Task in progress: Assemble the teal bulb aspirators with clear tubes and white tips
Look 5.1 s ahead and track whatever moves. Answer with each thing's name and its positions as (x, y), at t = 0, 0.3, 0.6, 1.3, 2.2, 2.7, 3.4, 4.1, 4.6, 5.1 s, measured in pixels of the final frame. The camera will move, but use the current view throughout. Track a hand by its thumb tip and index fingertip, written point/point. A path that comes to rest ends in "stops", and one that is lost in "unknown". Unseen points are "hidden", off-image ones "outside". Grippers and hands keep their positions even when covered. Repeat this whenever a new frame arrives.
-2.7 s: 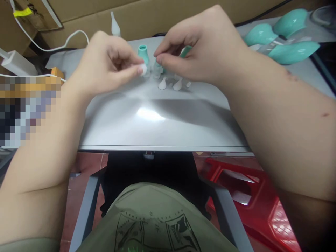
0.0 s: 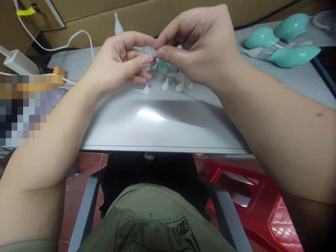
clear tube connector: (149, 57) (147, 56) (147, 57) (148, 57) (152, 59) (153, 57) (152, 63) (153, 63) (152, 57) (150, 62)
left hand: (154, 60)/(155, 45) (154, 58)/(155, 45) (151, 58)/(156, 45) (156, 50)/(156, 44) (154, 58)/(159, 41) (156, 60)/(161, 43) (157, 60)/(158, 41) (157, 57)/(157, 43) (158, 54)/(155, 36) (156, 61)/(158, 46)
right hand: (158, 53)/(153, 50) (157, 55)/(151, 53) (156, 55)/(150, 54) (155, 54)/(152, 54) (155, 64)/(148, 43) (155, 60)/(150, 56) (146, 71)/(153, 64) (149, 69)/(155, 68) (149, 65)/(152, 62) (150, 70)/(150, 62)

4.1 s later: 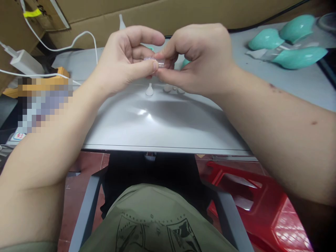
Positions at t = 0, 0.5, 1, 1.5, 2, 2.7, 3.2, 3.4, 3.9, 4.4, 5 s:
teal bulb: (151, 48) (151, 48) (151, 48) (151, 48) (148, 58) (137, 47) (147, 61) (145, 59) (142, 63) (144, 60) (146, 57)
clear tube connector: (157, 64) (157, 58) (155, 62) (157, 60) (167, 36) (168, 47) (171, 45) (169, 46) (163, 59) (164, 50) (164, 48)
left hand: (162, 58)/(162, 44) (163, 55)/(159, 37) (161, 62)/(162, 47) (154, 57)/(163, 34) (148, 66)/(151, 56) (140, 44)/(139, 49) (148, 66)/(152, 65) (150, 65)/(153, 62) (148, 68)/(151, 65) (149, 63)/(149, 62) (151, 62)/(149, 59)
right hand: (154, 70)/(159, 69) (154, 65)/(156, 63) (154, 70)/(155, 62) (153, 66)/(156, 62) (175, 38)/(172, 38) (177, 46)/(170, 41) (178, 45)/(172, 37) (172, 48)/(169, 40) (161, 65)/(158, 59) (155, 58)/(161, 53) (157, 54)/(159, 55)

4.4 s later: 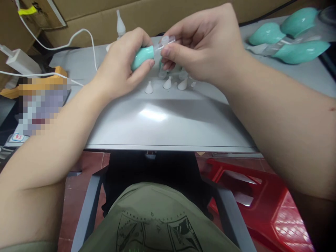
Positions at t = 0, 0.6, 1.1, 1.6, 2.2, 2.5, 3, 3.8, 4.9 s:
teal bulb: (143, 57) (145, 54) (145, 54) (143, 61) (132, 46) (122, 50) (125, 62) (132, 62) (134, 63)
clear tube connector: (163, 46) (164, 44) (163, 44) (162, 54) (152, 34) (141, 42) (142, 61) (147, 55) (149, 58)
white cone tip: (149, 88) (149, 88) (149, 88) (149, 88) (149, 88) (149, 88) (172, 50) (162, 52) (162, 56)
left hand: (148, 60)/(148, 58) (150, 58)/(148, 56) (153, 61)/(147, 55) (156, 68)/(149, 61) (157, 46)/(147, 42) (147, 51)/(136, 49) (150, 73)/(137, 64) (148, 60)/(143, 66) (147, 66)/(149, 67)
right hand: (154, 54)/(160, 49) (157, 50)/(159, 51) (152, 55)/(155, 54) (153, 66)/(156, 65) (157, 51)/(156, 35) (151, 96)/(147, 86) (167, 53)/(159, 53) (154, 69)/(155, 48) (161, 58)/(155, 54)

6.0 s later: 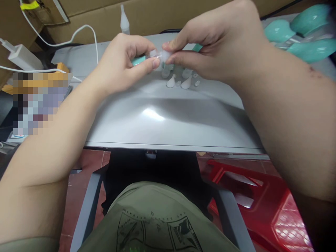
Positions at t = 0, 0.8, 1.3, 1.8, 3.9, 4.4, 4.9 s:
teal bulb: (139, 61) (141, 59) (142, 60) (141, 52) (152, 49) stops
clear tube connector: (154, 56) (155, 52) (154, 51) (141, 27) (149, 37) stops
white cone tip: (166, 55) (166, 51) (164, 49) (143, 4) (151, 19) stops
white cone tip: (171, 82) (171, 82) (171, 82) (171, 82) (163, 66) (164, 56) (161, 55)
left hand: (158, 62)/(152, 69) (155, 61)/(153, 63) (155, 59)/(153, 53) (155, 32)/(149, 19) (162, 61)/(156, 66) (169, 70)/(165, 49) (159, 63)/(167, 54)
right hand: (164, 59)/(160, 52) (159, 62)/(163, 51) (159, 61)/(166, 52) (178, 31)/(183, 2) (185, 72)/(176, 70) (171, 53)/(168, 47) (163, 54)/(166, 41)

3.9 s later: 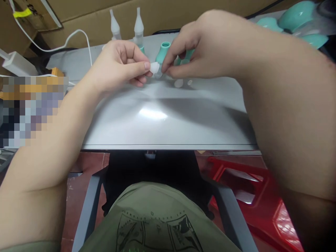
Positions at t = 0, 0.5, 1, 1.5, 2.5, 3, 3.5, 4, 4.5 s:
white cone tip: (154, 68) (154, 58) (151, 57) (151, 54) (154, 59) (155, 59) (155, 62) (156, 58) (155, 82)
left hand: (153, 63)/(148, 68) (160, 71)/(155, 51) (151, 65)/(157, 56) (150, 60)/(156, 54) (179, 36)/(161, 52) (161, 55)/(150, 66) (156, 56)/(152, 68) (166, 63)/(160, 60) (150, 83)/(160, 76)
right hand: (177, 72)/(167, 71) (162, 55)/(157, 49) (153, 56)/(155, 44) (152, 55)/(156, 53) (146, 58)/(162, 51) (147, 62)/(160, 46) (155, 65)/(160, 54) (164, 44)/(166, 46) (177, 69)/(168, 66)

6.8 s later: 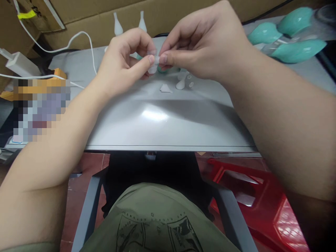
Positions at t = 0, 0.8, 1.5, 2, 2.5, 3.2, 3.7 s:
clear tube connector: (154, 64) (154, 66) (154, 67) (158, 67) (155, 71) (160, 66) (160, 62)
left hand: (162, 56)/(154, 60) (163, 62)/(156, 61) (169, 66)/(155, 64) (162, 65)/(156, 59) (157, 74)/(156, 47) (166, 67)/(159, 43) (163, 66)/(159, 43)
right hand: (158, 61)/(160, 58) (159, 67)/(160, 60) (158, 69)/(159, 66) (157, 75)/(162, 51) (156, 81)/(147, 69) (155, 72)/(159, 70) (156, 69)/(161, 68)

